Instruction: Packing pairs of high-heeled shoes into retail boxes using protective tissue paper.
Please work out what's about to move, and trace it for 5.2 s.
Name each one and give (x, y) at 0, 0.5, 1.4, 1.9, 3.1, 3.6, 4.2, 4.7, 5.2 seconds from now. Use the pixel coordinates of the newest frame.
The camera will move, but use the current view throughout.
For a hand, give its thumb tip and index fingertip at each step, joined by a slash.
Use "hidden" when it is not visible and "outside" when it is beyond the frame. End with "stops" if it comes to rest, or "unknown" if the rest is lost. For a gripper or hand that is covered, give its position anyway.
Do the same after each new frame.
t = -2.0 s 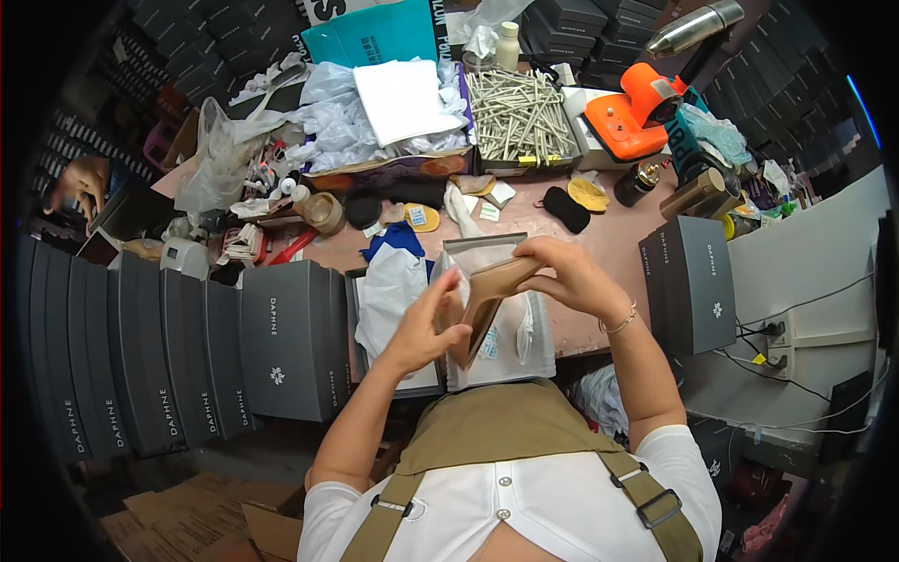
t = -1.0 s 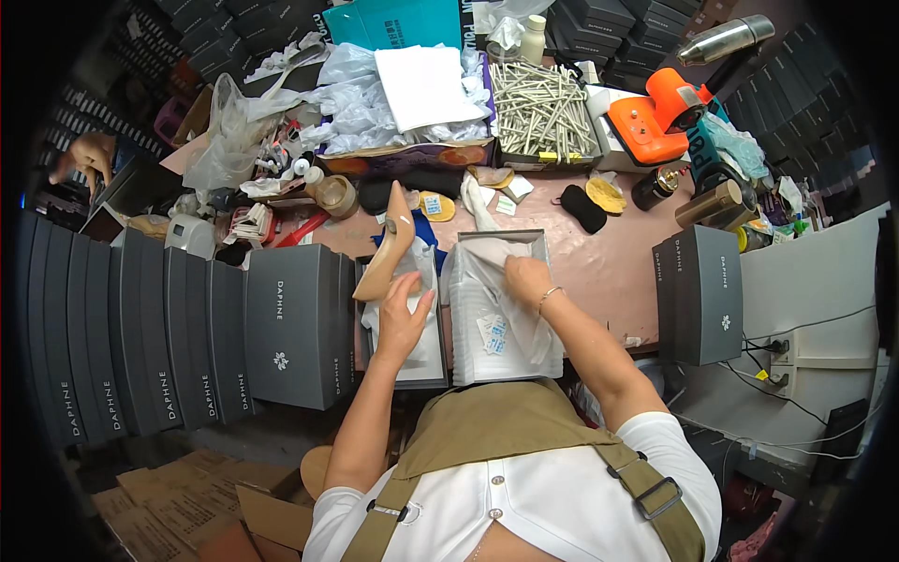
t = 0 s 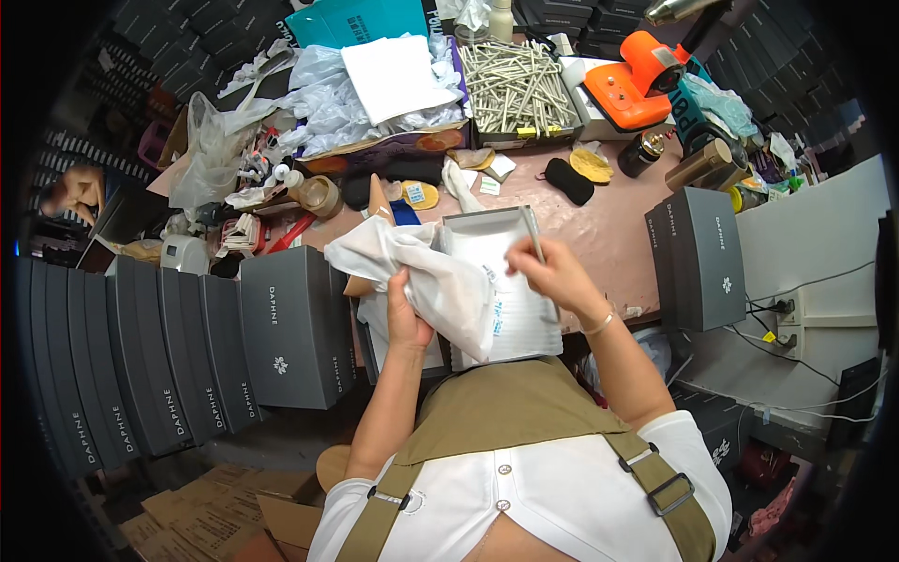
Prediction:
nude patent high-heeled pump: hidden hidden hidden (565, 226) (464, 278) (488, 329) (458, 328) (449, 324) (461, 327)
white fabric dust bag: (426, 281) (419, 277) (426, 279) (494, 279) (483, 274) stops
paper shoe support stick: (534, 239) (507, 287) (563, 287) hidden hidden hidden hidden hidden hidden
curved white foam strip: hidden hidden hidden hidden (451, 244) hidden hidden (490, 268) (516, 233)
crumpled tissue paper wad: hidden hidden hidden hidden (454, 251) hidden hidden (430, 307) (445, 302)
left hand: (407, 270)/(424, 254) (452, 294)/(435, 273) (331, 249)/(350, 243) (492, 334)/(491, 328) (456, 285)/(455, 265) (461, 313)/(468, 300) (429, 312)/(443, 303) (419, 321)/(431, 312) (428, 315)/(440, 308)
right hand: (508, 261)/(504, 267) (483, 285)/(473, 283) (537, 310)/(534, 280) (602, 262)/(616, 241) (483, 135)/(477, 109) (460, 299)/(457, 286) (451, 313)/(445, 291) (494, 285)/(496, 267) (456, 309)/(453, 292)

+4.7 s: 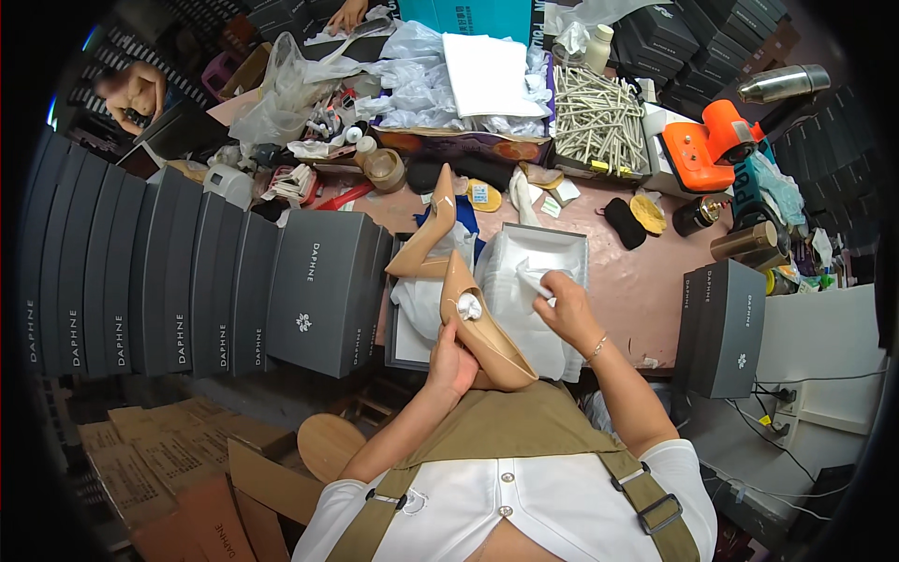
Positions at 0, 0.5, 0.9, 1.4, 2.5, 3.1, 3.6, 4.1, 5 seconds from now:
nude patent high-heeled pump: (480, 327) (490, 333) (488, 324) (496, 332) (469, 351) (480, 305) (488, 333) (478, 311) (498, 351)
white molded toe shaper: hidden hidden (480, 299) (487, 297) (553, 265) stops
curved white foam strip: (538, 285) (570, 258) stops
crumpled tissue paper wad: (469, 306) (488, 305) (544, 281) (532, 271) stops
left hand: (453, 318)/(465, 311) (464, 314)/(475, 310) (465, 310)/(485, 308) (469, 310)/(488, 307) (431, 275)/(455, 285) (447, 294)/(456, 260) (448, 336)/(455, 296) (435, 236)/(459, 248) (481, 315)/(488, 306)
right hand: (536, 302)/(542, 286) (492, 315)/(494, 298) (539, 297)/(540, 290) (498, 309)/(499, 307) (430, 314)/(433, 305) (518, 279)/(488, 254) (488, 346)/(460, 271) (500, 363)/(478, 314) (501, 331)/(493, 321)

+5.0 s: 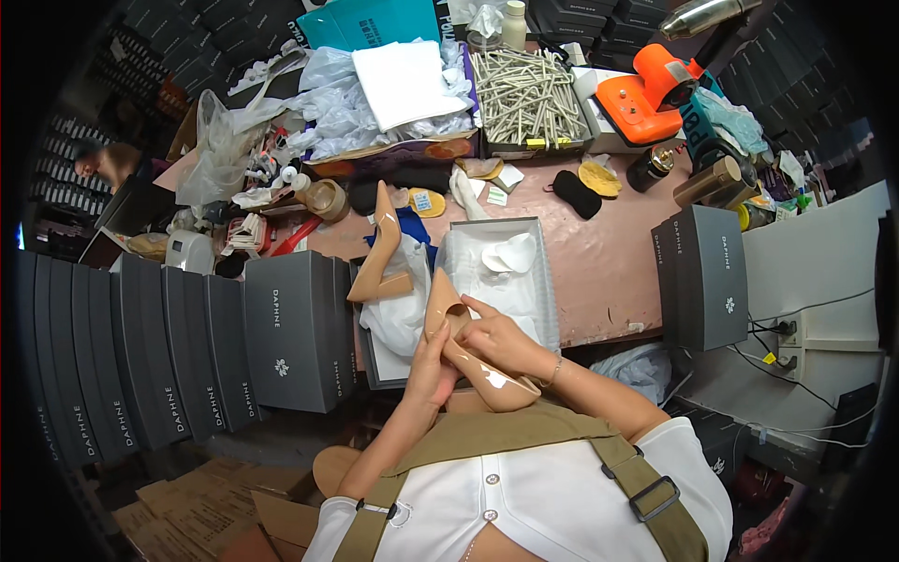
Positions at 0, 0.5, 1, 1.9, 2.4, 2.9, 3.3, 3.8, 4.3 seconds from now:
nude patent high-heeled pump: (379, 250) (379, 250) (379, 250) (379, 250) (379, 250) (379, 250) (379, 250) (379, 250) (385, 308)
nude patent high-heeled pump: (471, 354) (446, 333) (445, 341) (445, 334) (441, 336) (449, 341) (454, 332) (485, 304) (485, 304)
white molded toe shaper: (506, 256) (466, 324) (452, 334) hidden hidden hidden hidden hidden hidden
curved white foam strip: (525, 246) (525, 246) (525, 246) (443, 308) (432, 312) (435, 306) (451, 296) (466, 292) (482, 288)
crumpled tissue paper wad: (481, 269) (481, 269) (481, 269) (489, 268) (492, 267) (448, 325) (454, 306) hidden hidden
left hand: (442, 323)/(450, 312) (418, 308)/(444, 300) (405, 313)/(442, 301) (423, 307)/(439, 300) (428, 321)/(426, 315) (437, 318)/(434, 313) (453, 313)/(447, 303) (430, 324)/(430, 311) (335, 330)/(371, 314)
right hand: (466, 334)/(458, 326) (472, 306)/(471, 309) (466, 357)/(462, 350) (467, 319)/(466, 304) (495, 284)/(491, 254) (461, 327)/(459, 312) (457, 303)/(452, 257) (414, 275)/(396, 238) (403, 320)/(423, 322)

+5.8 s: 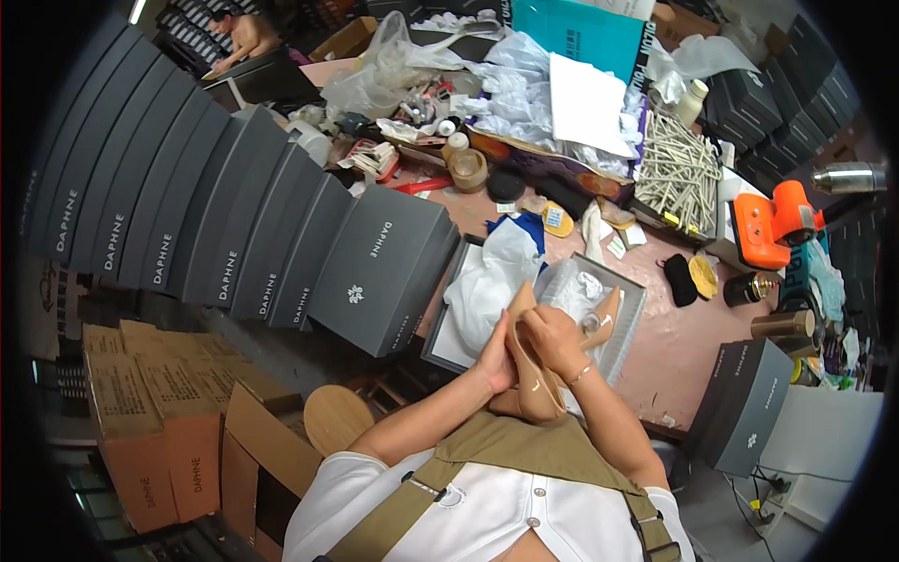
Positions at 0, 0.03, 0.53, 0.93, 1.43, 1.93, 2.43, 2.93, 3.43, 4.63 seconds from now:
nude patent high-heeled pump: (531, 362) (528, 363) (513, 349) (516, 361) (524, 366) (510, 378) (524, 373) (524, 382) (530, 376) (526, 358)
white molded toe shaper: hidden hidden (509, 321) (516, 329) (599, 302) (599, 302) (599, 302) (599, 302) (599, 302) (529, 336)
curved white foam strip: hidden hidden (585, 282) (604, 278) stops
left hand: (503, 308)/(535, 317) (500, 309)/(533, 318) (487, 303)/(521, 315) (487, 305)/(522, 316) (491, 308)/(523, 319) (494, 275)/(505, 296) (516, 272)/(527, 293) (523, 286)/(531, 306) (514, 297)/(528, 303) (519, 305)/(543, 317)
right hand: (527, 329)/(526, 321) (525, 330)/(524, 322) (556, 324)/(562, 317) (535, 347)/(538, 340) (501, 319)/(498, 324) (482, 330)/(485, 318) (518, 342)/(517, 320) (517, 339)/(521, 333) (522, 366)/(515, 351) (530, 367)/(536, 362)

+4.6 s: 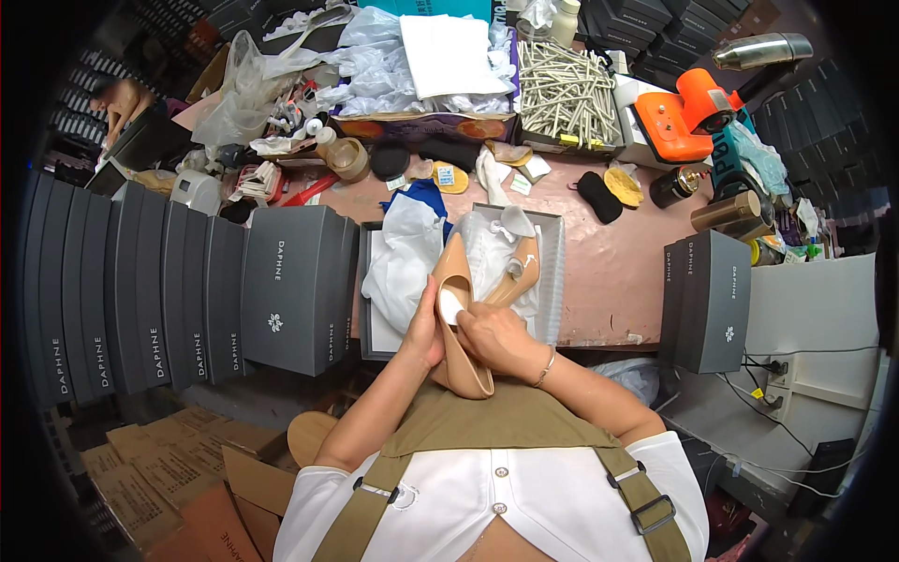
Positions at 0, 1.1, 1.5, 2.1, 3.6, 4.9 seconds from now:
nude patent high-heeled pump: (458, 326) (465, 334) (443, 323) (459, 323) (589, 290) (533, 277)
nude patent high-heeled pump: (515, 280) (515, 280) (515, 280) (515, 280) (528, 287) (484, 273)
curved white foam strip: hidden hidden hidden (516, 266) (518, 269) (478, 248)
curved white foam strip: (515, 221) (457, 277) (437, 297) (449, 286) (587, 263) (530, 249)
crumpled tissue paper wad: hidden hidden hidden hidden (520, 278) (478, 257)
crumpled tissue paper wad: (501, 233) (501, 233) (510, 220) (454, 309) (592, 270) (533, 256)
left hand: (431, 276)/(464, 279) (439, 290)/(465, 289) (440, 302)/(437, 292) (446, 291)/(448, 281) (517, 311)/(512, 307) (448, 304)/(457, 284)
right hand: (464, 335)/(469, 327) (446, 292)/(435, 267) (507, 232)/(507, 223) (462, 309)/(463, 291) (598, 306)/(597, 291) (550, 301)/(550, 276)

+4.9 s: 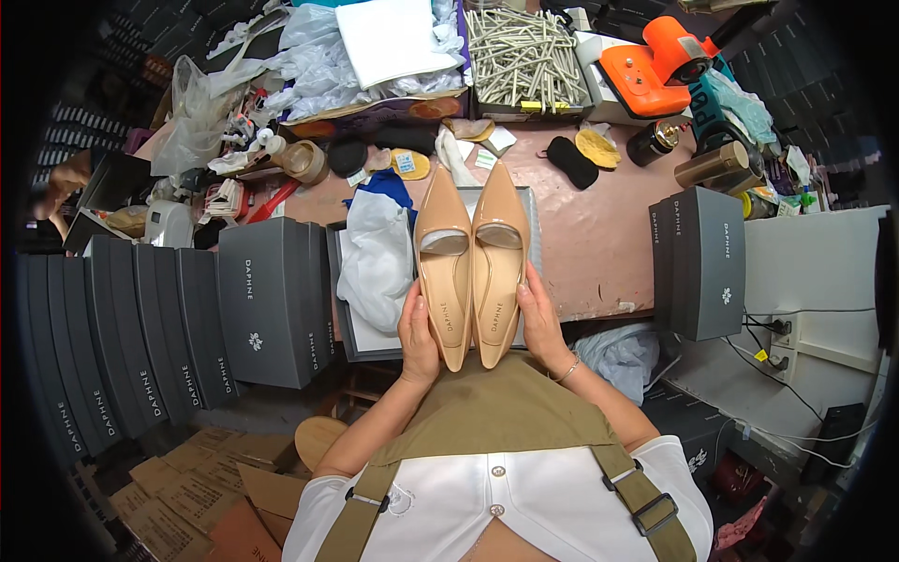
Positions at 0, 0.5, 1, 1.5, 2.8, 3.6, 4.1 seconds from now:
nude patent high-heeled pump: (499, 264) (493, 259) (506, 268) (487, 267) (580, 239) stops
nude patent high-heeled pump: (445, 267) (435, 266) (429, 279) (426, 275) (446, 300) (536, 253) (509, 345)
white fabric dust bag: (375, 261) (375, 261) (375, 261) (375, 261) (375, 261) (422, 217) (406, 256)
left hand: (418, 299)/(427, 277) (426, 319)/(415, 274) (422, 307)/(426, 273) (413, 272)/(425, 255) (450, 323)/(457, 284) (414, 249)/(413, 255) (391, 301)/(404, 281)
right hand: (524, 285)/(523, 256) (518, 298)/(511, 250) (515, 292)/(494, 267) (510, 255)/(482, 254) (504, 304)/(474, 242) (579, 310)/(529, 276) (572, 394)/(525, 355)

